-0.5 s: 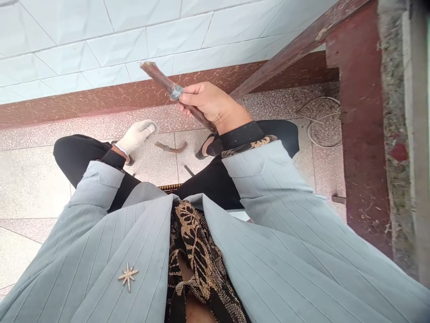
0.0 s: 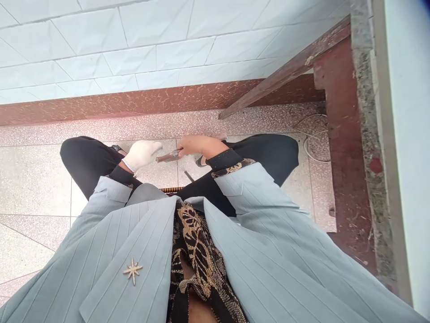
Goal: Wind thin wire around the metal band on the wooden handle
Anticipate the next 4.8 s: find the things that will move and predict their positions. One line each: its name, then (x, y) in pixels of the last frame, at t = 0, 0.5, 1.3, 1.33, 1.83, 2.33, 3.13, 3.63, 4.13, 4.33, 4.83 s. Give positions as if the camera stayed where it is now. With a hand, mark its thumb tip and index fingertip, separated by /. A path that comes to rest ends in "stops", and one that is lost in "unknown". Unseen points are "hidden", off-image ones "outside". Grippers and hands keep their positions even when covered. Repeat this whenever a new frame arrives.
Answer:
wooden handle with metal band: (175, 154) (182, 121) (187, 112) (185, 117) (188, 115) (180, 158) (177, 153) (179, 128) (187, 104) (179, 126) (172, 139)
curved rusty blade: (173, 155) (172, 157) (168, 150) (168, 149) (164, 150) (161, 153) (150, 157) (149, 162) (148, 162) (146, 166) (149, 160)
left hand: (156, 152)/(158, 153) (164, 151)/(165, 155) (165, 150)/(167, 155) (164, 150)/(166, 155) (164, 145)/(164, 151) (162, 148)/(162, 153) (157, 140)/(158, 145) (160, 147)/(163, 150) (160, 145)/(162, 150) (165, 152)/(166, 157) (157, 141)/(158, 145)
right hand: (180, 154)/(181, 157) (178, 127)/(185, 132) (183, 119)/(188, 125) (182, 123)/(187, 128) (177, 121)/(188, 129) (185, 158)/(187, 157) (183, 156)/(185, 158) (183, 134)/(185, 136) (182, 114)/(187, 121) (182, 131)/(185, 134) (174, 144)/(177, 146)

